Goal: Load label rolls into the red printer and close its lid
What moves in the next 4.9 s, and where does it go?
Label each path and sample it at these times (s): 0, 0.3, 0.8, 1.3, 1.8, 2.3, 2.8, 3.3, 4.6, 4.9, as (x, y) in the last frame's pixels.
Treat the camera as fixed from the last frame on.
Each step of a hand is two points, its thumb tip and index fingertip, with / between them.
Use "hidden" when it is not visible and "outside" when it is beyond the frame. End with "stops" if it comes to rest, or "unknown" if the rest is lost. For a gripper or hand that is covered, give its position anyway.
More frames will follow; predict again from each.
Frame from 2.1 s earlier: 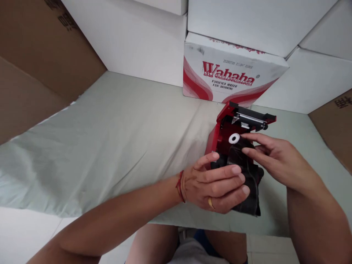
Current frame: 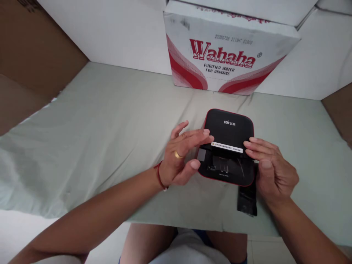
red printer's hinged black lid: (229, 131) (228, 132) (241, 104) stops
black label roll with long tail: (222, 137) (222, 137) (222, 137) (222, 137) (224, 139) (226, 137) (226, 136) (226, 136) (289, 171) (279, 181)
left hand: (198, 167)/(212, 136) (199, 157)/(214, 139) (204, 158)/(198, 113) (204, 158)/(202, 111) (204, 154)/(204, 112) (205, 153)/(209, 116) (205, 154)/(213, 123) (205, 154)/(214, 124) (204, 153)/(214, 123) (204, 153)/(212, 121)
right hand: (259, 160)/(244, 154) (259, 162)/(243, 155) (245, 203)/(227, 180) (235, 191)/(227, 182) (234, 134)/(229, 132) (230, 138)/(226, 132) (228, 136)/(228, 126) (230, 133)/(226, 123) (288, 169)/(282, 160) (265, 171)/(261, 159)

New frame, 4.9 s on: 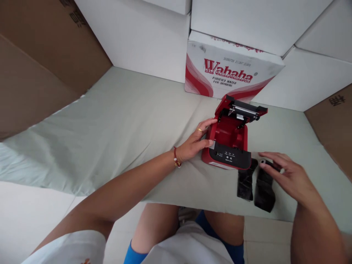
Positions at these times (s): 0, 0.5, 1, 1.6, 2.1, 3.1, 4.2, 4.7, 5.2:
red printer's hinged black lid: (241, 109) (241, 109) (241, 109) (241, 109) (238, 122) (232, 126) (234, 128) (242, 111) (242, 111)
black label roll with long tail: (269, 169) (261, 191) stops
black label roll with short tail: (247, 177) (271, 148) (230, 134) (225, 136) (225, 136) (229, 150) hidden (228, 154) (228, 154)
left hand: (213, 144)/(219, 121) (213, 150)/(216, 122) (231, 175)/(240, 171) (235, 177)/(242, 175) (236, 186)/(243, 184) (232, 166)/(239, 167) (213, 144)/(219, 128) (213, 148)/(210, 111) (214, 147)/(214, 114)
right hand: (259, 163)/(256, 155) (269, 154)/(266, 143) (230, 131)/(228, 124) (276, 113)/(275, 105) (265, 134)/(256, 119) (263, 150)/(241, 141) (256, 165)/(238, 144) (249, 168)/(233, 162) (242, 168)/(235, 166)

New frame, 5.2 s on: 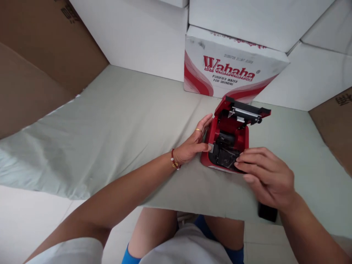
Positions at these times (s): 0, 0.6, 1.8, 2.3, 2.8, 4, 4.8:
red printer's hinged black lid: (243, 111) (243, 111) (243, 111) (243, 111) (243, 111) (238, 126) (233, 132)
black label roll with long tail: (267, 210) (267, 210) hidden hidden (235, 138) (231, 147) hidden
black label roll with short tail: (227, 139) (229, 138) (250, 184) stops
left hand: (213, 149)/(214, 114) (212, 133)/(213, 119) (204, 130)/(205, 127) (207, 142)/(209, 135) (226, 185)/(241, 175) (231, 179)/(236, 179) (215, 164)/(224, 141)
right hand: (243, 173)/(236, 171) (232, 141)/(230, 136) unknown

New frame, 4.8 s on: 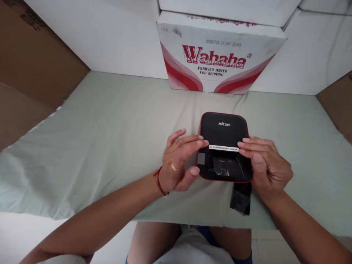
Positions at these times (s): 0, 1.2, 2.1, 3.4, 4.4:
red printer's hinged black lid: (224, 131) (232, 106) stops
black label roll with long tail: hidden hidden (219, 140) (286, 173) (277, 223)
left hand: (200, 173)/(207, 145) (205, 157)/(198, 115) (202, 147)/(202, 123) (202, 146)/(202, 124) (203, 177)/(202, 141)
right hand: (252, 155)/(239, 154) (238, 188)/(225, 175) (227, 138)/(220, 134) (291, 175)/(279, 163) unknown

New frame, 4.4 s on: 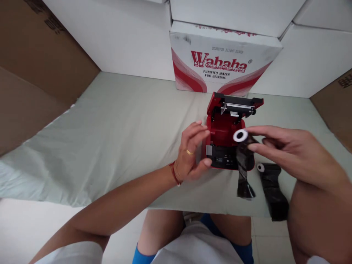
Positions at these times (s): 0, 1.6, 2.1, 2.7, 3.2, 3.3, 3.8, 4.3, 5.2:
red printer's hinged black lid: (235, 105) (233, 119) (227, 128) (229, 127) (229, 127) (229, 127) (236, 106) stops
black label roll with short tail: hidden (224, 140) (228, 153) (232, 151) (232, 151) (232, 151) (232, 151) (232, 151) (223, 135)
left hand: (210, 165)/(211, 134) (230, 175)/(238, 172) (230, 174)/(237, 174) (210, 161)/(221, 142) (209, 148)/(219, 140) (210, 151)/(219, 140) (212, 148)/(209, 113) (212, 150)/(208, 114) (208, 135)/(208, 120)

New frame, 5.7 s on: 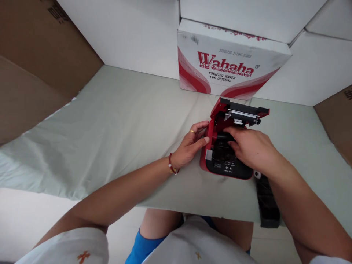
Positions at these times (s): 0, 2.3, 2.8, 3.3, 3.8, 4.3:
black label roll with long tail: (264, 183) (264, 183) (264, 178) (266, 172) (224, 137) (224, 136)
black label roll with short tail: (224, 138) (248, 169) stops

